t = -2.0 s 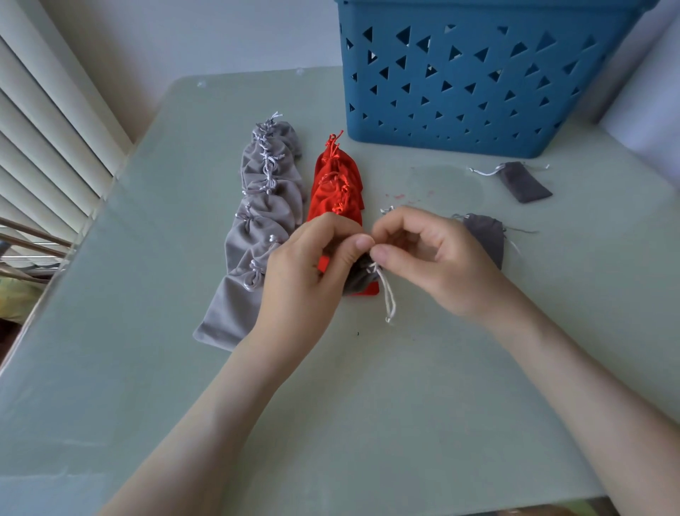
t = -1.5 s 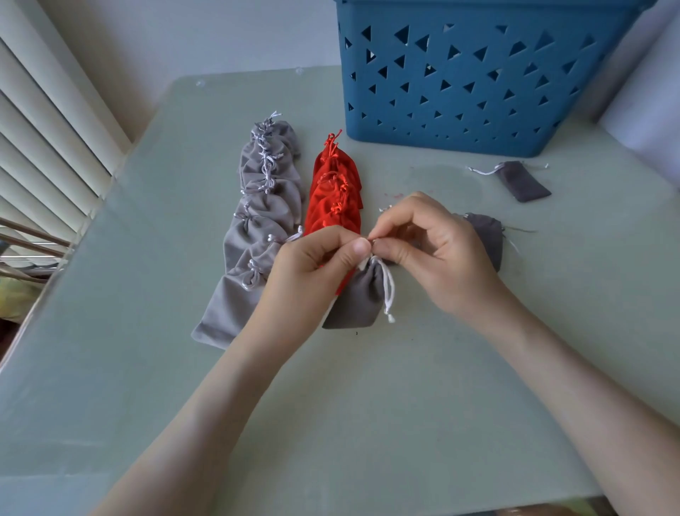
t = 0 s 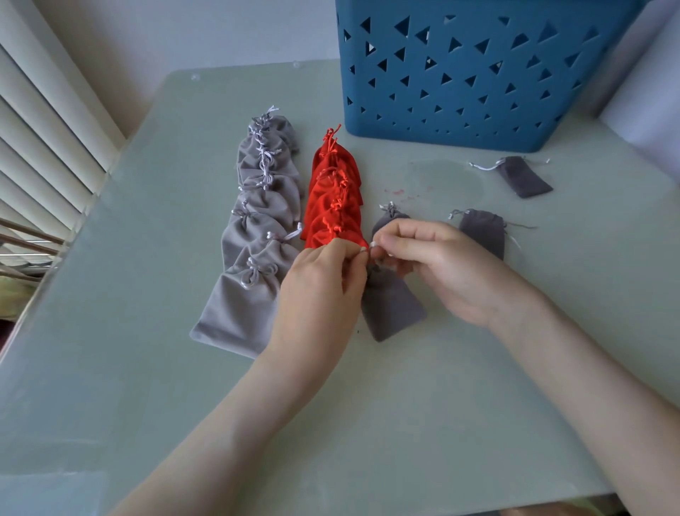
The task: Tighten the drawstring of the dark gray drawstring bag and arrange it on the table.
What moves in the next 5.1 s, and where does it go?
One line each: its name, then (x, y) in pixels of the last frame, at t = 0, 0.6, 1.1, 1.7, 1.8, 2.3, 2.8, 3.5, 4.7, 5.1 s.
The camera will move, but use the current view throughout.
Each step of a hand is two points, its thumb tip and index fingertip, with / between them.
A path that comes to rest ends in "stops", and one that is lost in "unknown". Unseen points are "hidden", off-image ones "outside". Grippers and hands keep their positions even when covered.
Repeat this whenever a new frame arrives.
dark gray drawstring bag: (390, 303) (388, 286) (391, 286) (392, 282) (393, 283) (403, 287) (394, 289) (411, 298) (386, 308) (375, 305)
left hand: (359, 254)/(359, 260) (352, 239)/(366, 241) (354, 244)/(363, 239) (357, 240)/(358, 246) (358, 241)/(360, 247) (360, 241)/(364, 254) (355, 241)/(365, 243) (365, 241)/(376, 234) (359, 261)/(364, 263) (360, 256)/(369, 253)
right hand: (375, 242)/(372, 253) (362, 246)/(363, 234) (364, 242)/(363, 217) (368, 226)/(366, 246) (364, 229)/(361, 245) (365, 237)/(364, 246) (359, 247)/(363, 250) (382, 242)/(368, 255) (366, 257)/(364, 261) (366, 253)/(363, 259)

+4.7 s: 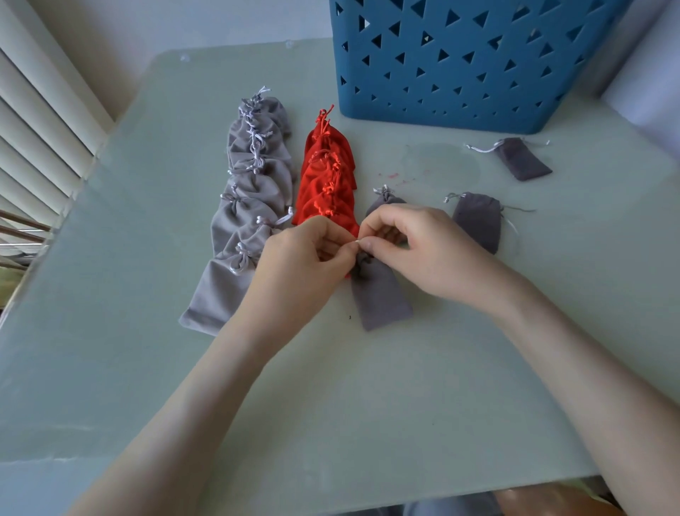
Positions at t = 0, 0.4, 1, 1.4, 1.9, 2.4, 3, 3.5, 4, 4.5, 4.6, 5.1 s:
dark gray drawstring bag: (379, 294) (367, 290) (393, 283) (381, 283) (372, 290) (388, 293) (382, 283) (393, 293) (372, 283) (375, 283) (375, 282) (363, 277)
left hand: (351, 246)/(357, 247) (352, 240)/(361, 237) (361, 238)/(369, 240) (352, 244)/(362, 236) (355, 238)/(363, 236) (354, 249)/(358, 255) (351, 235)/(345, 235) (366, 246)/(367, 249) (345, 237)/(342, 239) (353, 229)/(348, 234) (350, 229)/(345, 232) (348, 220)/(339, 225)
right hand: (358, 241)/(356, 245) (359, 238)/(355, 243) (365, 230)/(362, 238) (360, 229)/(360, 247) (362, 243)/(360, 246) (360, 241)/(360, 246) (359, 225)/(357, 234) (365, 242)/(367, 249) (369, 224)/(358, 235) (364, 229)/(359, 230) (364, 227)/(360, 228) (359, 221)/(361, 223)

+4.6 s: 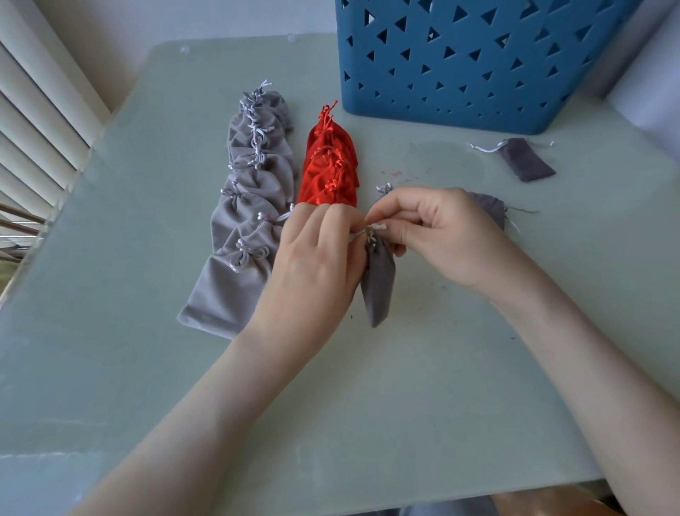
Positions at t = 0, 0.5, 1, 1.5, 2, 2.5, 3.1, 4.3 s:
dark gray drawstring bag: (378, 282) (366, 276) (366, 272) (373, 273) (381, 280) (384, 281) (375, 282) (369, 275)
left hand: (354, 227)/(349, 230) (352, 218)/(342, 223) (355, 217)/(349, 220) (353, 225)/(345, 233) (362, 233)/(355, 235) (362, 233)/(368, 230) (352, 234)/(356, 241) (371, 214)/(369, 223)
right hand: (367, 226)/(364, 226) (363, 219)/(365, 221) (371, 217)/(372, 214) (374, 223)/(386, 224) (365, 226)/(369, 229) (366, 229)/(372, 229) (365, 228)/(366, 235) (374, 214)/(369, 211)

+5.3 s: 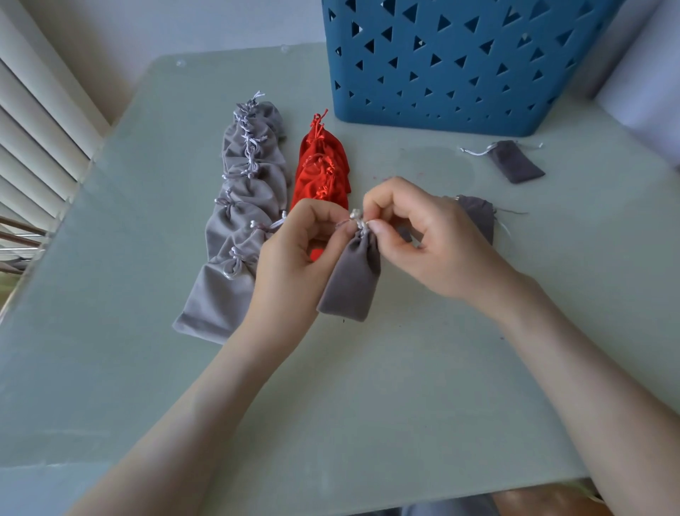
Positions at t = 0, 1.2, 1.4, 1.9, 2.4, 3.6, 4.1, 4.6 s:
dark gray drawstring bag: (352, 279) (380, 278) (390, 274) (353, 291) (349, 307) (348, 291) (366, 277) (369, 268)
left hand: (361, 223)/(354, 223) (348, 223)/(346, 230) (340, 221)/(342, 227) (346, 227)/(348, 226) (348, 220)/(339, 248) (337, 210)/(339, 234) (344, 226)/(343, 248) (353, 222)/(359, 227)
right hand: (371, 220)/(367, 216) (369, 230)/(367, 231) (372, 219)/(363, 212) (354, 234)/(351, 222) (342, 247)/(345, 220) (343, 238)/(338, 226) (349, 228)/(350, 216) (350, 217)/(356, 214)

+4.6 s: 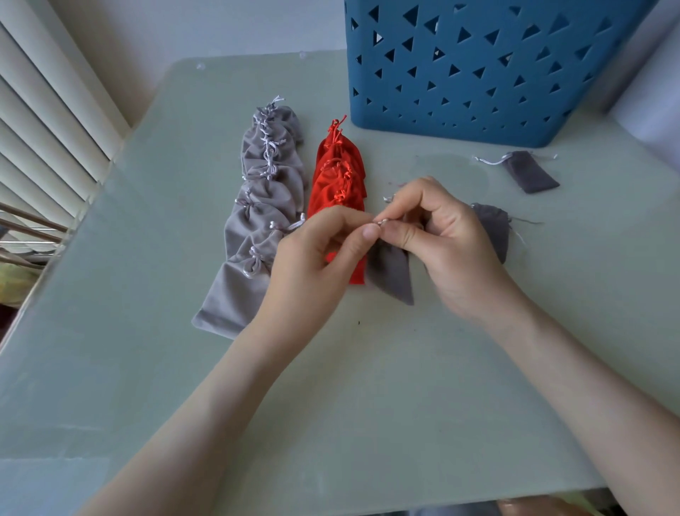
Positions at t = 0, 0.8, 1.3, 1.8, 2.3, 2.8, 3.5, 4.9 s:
dark gray drawstring bag: (390, 271) (396, 290) (410, 282) (378, 289) (382, 289) (379, 295) (389, 289) (394, 289)
left hand: (375, 226)/(381, 231) (378, 238)/(380, 252) (385, 235)/(379, 247) (363, 233)/(375, 242) (351, 240)/(356, 249) (353, 240)/(366, 252) (364, 235)/(372, 243) (362, 249)/(366, 258)
right hand: (373, 221)/(379, 218) (377, 235)/(367, 228) (388, 211)/(369, 217) (377, 234)/(393, 253) (373, 241)/(360, 246) (367, 245)/(361, 224) (372, 240)/(371, 236) (377, 238)/(370, 241)

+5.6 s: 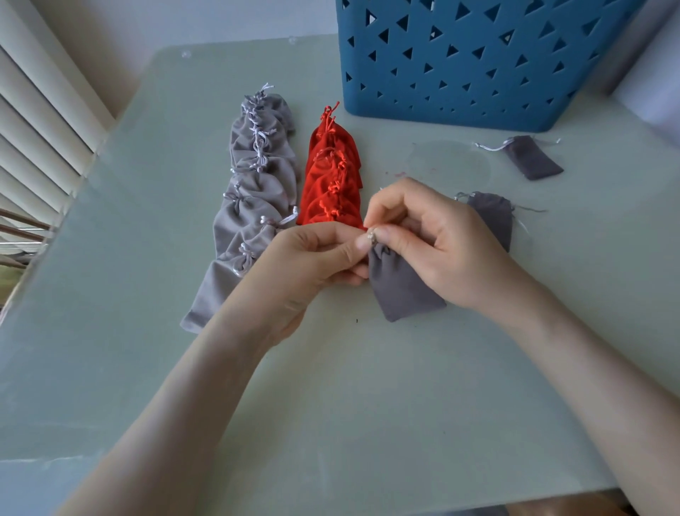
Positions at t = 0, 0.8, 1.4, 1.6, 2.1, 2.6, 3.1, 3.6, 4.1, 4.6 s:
dark gray drawstring bag: (399, 284) (391, 295) (389, 301) (385, 303) (389, 298) (395, 291) (399, 286) (408, 290) (397, 290) (393, 284)
left hand: (372, 245)/(380, 254) (372, 251)/(366, 257) (360, 253)/(357, 255) (357, 253)/(355, 256) (372, 250)/(372, 250) (377, 246)/(368, 253) (370, 244)/(368, 244) (379, 246)/(374, 251) (360, 250)/(353, 257) (362, 240)/(357, 249)
right hand: (374, 227)/(367, 222) (370, 234)/(371, 212) (374, 244)/(379, 218) (370, 248)/(378, 223) (372, 249)/(385, 219) (372, 238)/(397, 214) (377, 237)/(393, 215) (385, 245)/(383, 230) (370, 242)/(384, 215) (380, 236)/(380, 229)

